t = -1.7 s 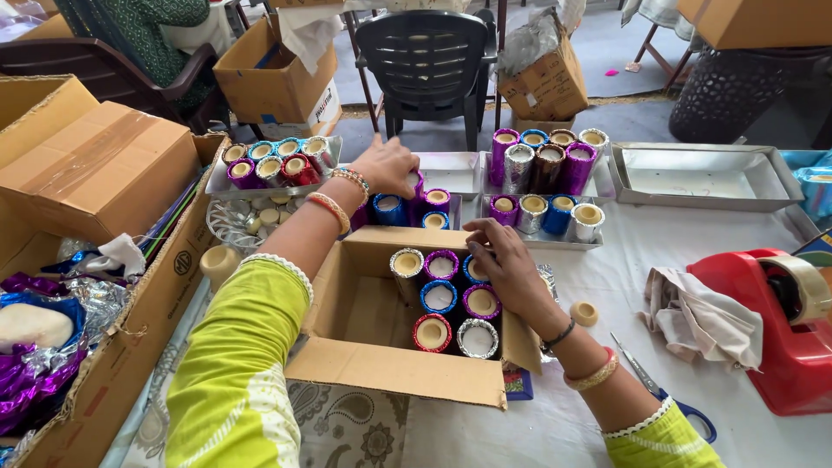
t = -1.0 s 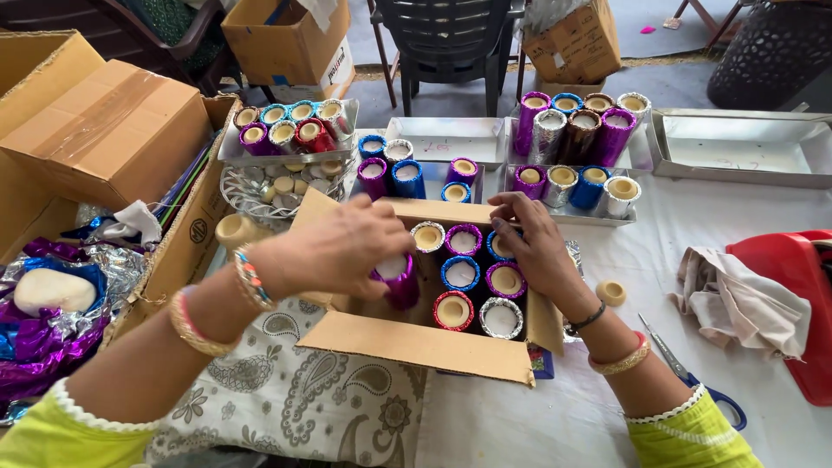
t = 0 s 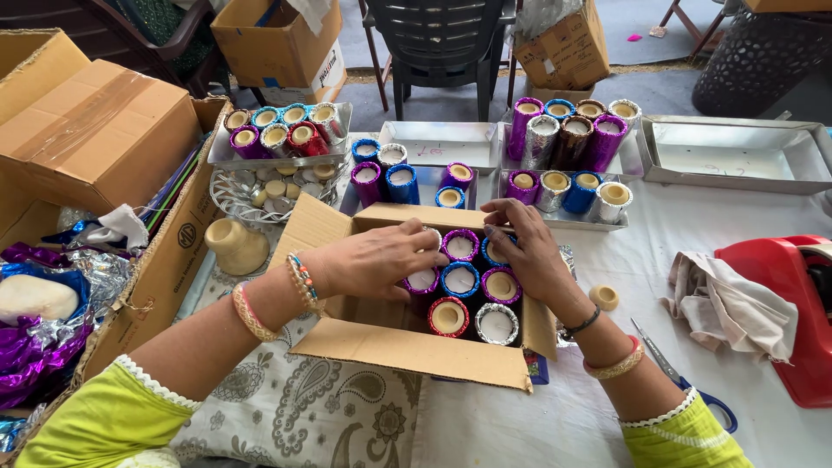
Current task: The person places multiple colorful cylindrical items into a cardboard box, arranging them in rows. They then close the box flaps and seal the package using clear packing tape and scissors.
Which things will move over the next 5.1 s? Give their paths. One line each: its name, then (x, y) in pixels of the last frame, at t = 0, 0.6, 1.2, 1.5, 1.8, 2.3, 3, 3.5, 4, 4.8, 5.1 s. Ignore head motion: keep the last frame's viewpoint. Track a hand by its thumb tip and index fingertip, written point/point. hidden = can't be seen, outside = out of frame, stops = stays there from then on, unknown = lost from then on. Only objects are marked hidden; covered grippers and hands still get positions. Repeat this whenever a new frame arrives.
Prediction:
silver foil-wrapped cylinder: (393, 156) (393, 156) (397, 152) (392, 128) (374, 266) (402, 319) (410, 315) stops
blue foil-wrapped cylinder: (402, 185) (402, 185) (402, 185) (402, 185) (402, 185) (402, 185) (402, 185) (407, 190) (372, 186) (384, 258) (383, 251)
left hand: (405, 293)/(443, 263) (382, 155)/(404, 133) (391, 167)/(411, 155) (383, 139)/(398, 111) (360, 266)/(391, 239) (386, 335)/(422, 322) (387, 201)/(402, 197) (397, 190)/(406, 176) (358, 200)/(379, 146) (372, 261)/(401, 225) (365, 156)/(366, 141)

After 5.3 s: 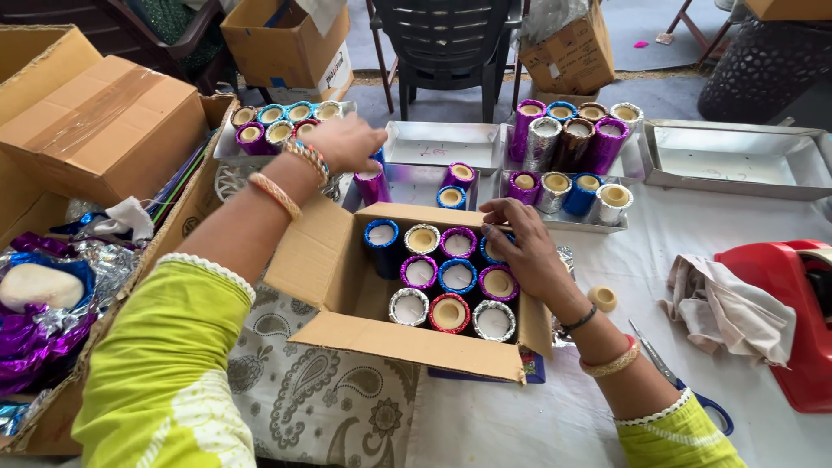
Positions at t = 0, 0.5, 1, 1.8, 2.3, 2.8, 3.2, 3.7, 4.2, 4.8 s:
purple foil-wrapped cylinder: (370, 182) (378, 184) (342, 225) (366, 280) (368, 303) stops
blue foil-wrapped cylinder: (377, 155) (377, 155) (377, 155) (377, 155) (377, 155) (372, 171) (376, 157) (357, 240) (362, 252) (382, 267)
left hand: (378, 172)/(371, 149) (379, 188)/(375, 162) (346, 213)/(338, 171) (360, 293)/(388, 254) (360, 307)/(386, 283) (372, 158)/(379, 130) (366, 162)/(369, 132) (341, 238)/(353, 199) (359, 257)/(365, 216) (369, 256)/(368, 236)

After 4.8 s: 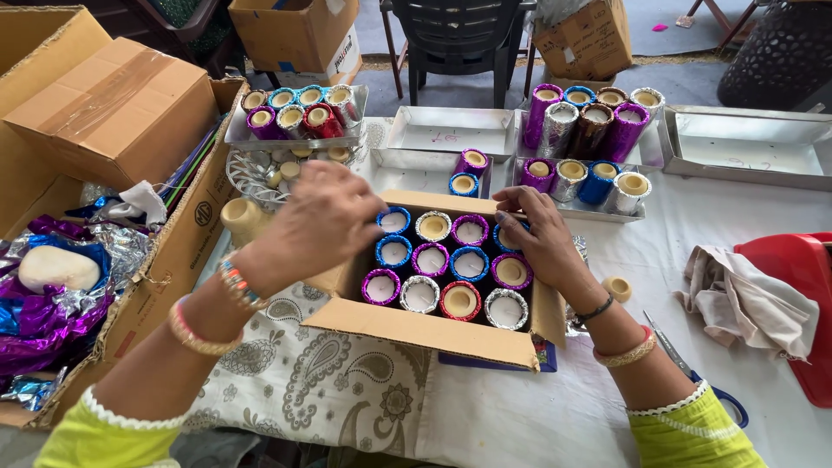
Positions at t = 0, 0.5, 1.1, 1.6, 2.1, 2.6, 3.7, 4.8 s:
brown packing tape roll: hidden hidden hidden hidden hidden hidden outside (462, 239)
left hand: (379, 242)/(378, 221) (328, 265)/(314, 221) (350, 351)/(371, 308) (369, 267)/(390, 254) (385, 266)/(373, 227) (391, 304)/(397, 248) (452, 316)/(444, 251) (446, 259)/(435, 205)
right hand: (502, 218)/(498, 201) (548, 230)/(553, 201) (534, 303)/(493, 264) (517, 258)/(548, 203) (495, 252)/(491, 235) (471, 344)/(471, 269) outside (494, 238)/(478, 209)

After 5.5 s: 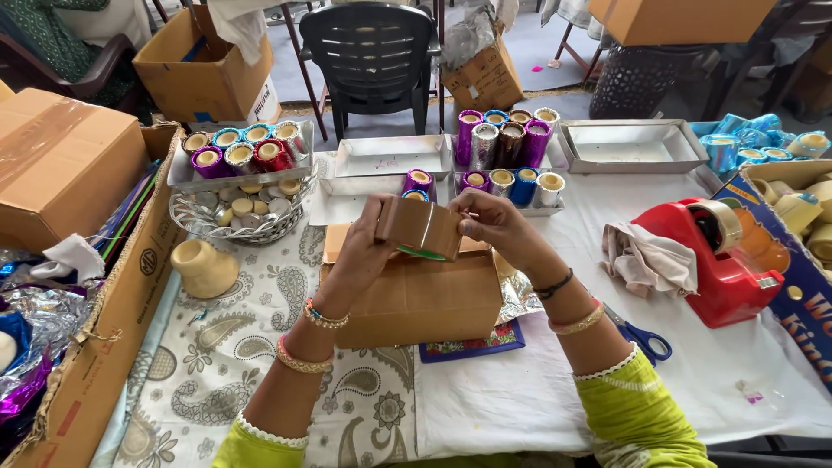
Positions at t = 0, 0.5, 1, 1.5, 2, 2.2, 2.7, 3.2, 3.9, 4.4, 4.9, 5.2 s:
brown packing tape roll: (420, 229) (426, 226) (420, 224) (410, 233) (407, 224) (409, 233) stops
left hand: (404, 239)/(397, 204) (403, 223)/(402, 192) (391, 222)/(393, 196) (396, 223)/(397, 195) (391, 221)/(391, 203) (396, 225)/(395, 211) (395, 223)/(394, 209) (395, 225)/(394, 211) (392, 224)/(391, 207) (384, 220)/(386, 205) stops
right hand: (460, 227)/(449, 216) (452, 213)/(438, 215) (450, 262)/(428, 210) (435, 241)/(423, 226) (430, 252)/(419, 223) (439, 226)/(419, 222) (424, 260)/(426, 224) (421, 267)/(427, 247) (424, 244)/(453, 199) (422, 252)/(424, 209) (419, 265)/(418, 199) (425, 245)/(420, 199)

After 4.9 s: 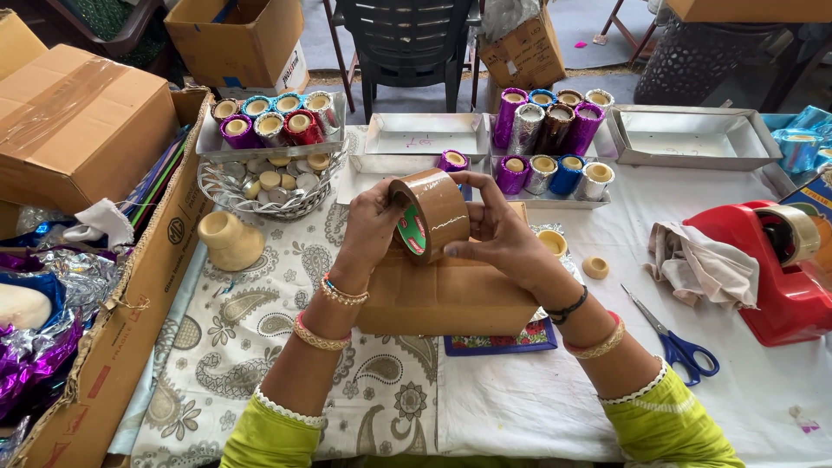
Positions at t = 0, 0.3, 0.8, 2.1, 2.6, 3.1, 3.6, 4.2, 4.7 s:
left hand: (409, 195)/(412, 188) (411, 196)/(413, 190) (414, 198)/(414, 181) (412, 196)/(418, 164) (416, 202)/(425, 160) (414, 204)/(433, 168) stops
right hand: (445, 251)/(448, 180) (453, 230)/(450, 180) (463, 233)/(457, 185) (457, 249)/(459, 197) (461, 226)/(448, 200) (458, 242)/(450, 214) (441, 248)/(444, 217) (439, 246)/(445, 213) (447, 243)/(441, 212)

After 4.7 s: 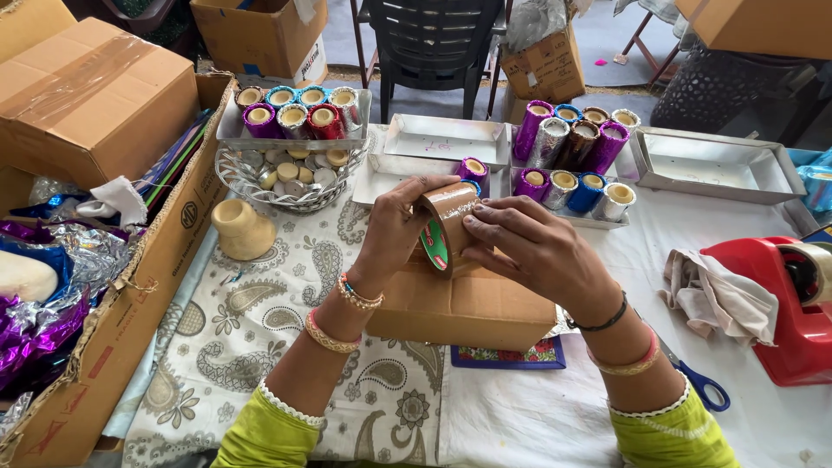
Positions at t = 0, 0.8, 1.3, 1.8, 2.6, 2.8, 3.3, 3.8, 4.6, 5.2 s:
right hand: (470, 253)/(468, 221) (464, 255)/(469, 217) (469, 251)/(464, 218) (473, 239)/(465, 213) (484, 246)/(466, 214) (483, 240)/(469, 213) (484, 240)/(471, 217) (489, 243)/(470, 218) (496, 245)/(475, 219) (502, 239)/(480, 219)

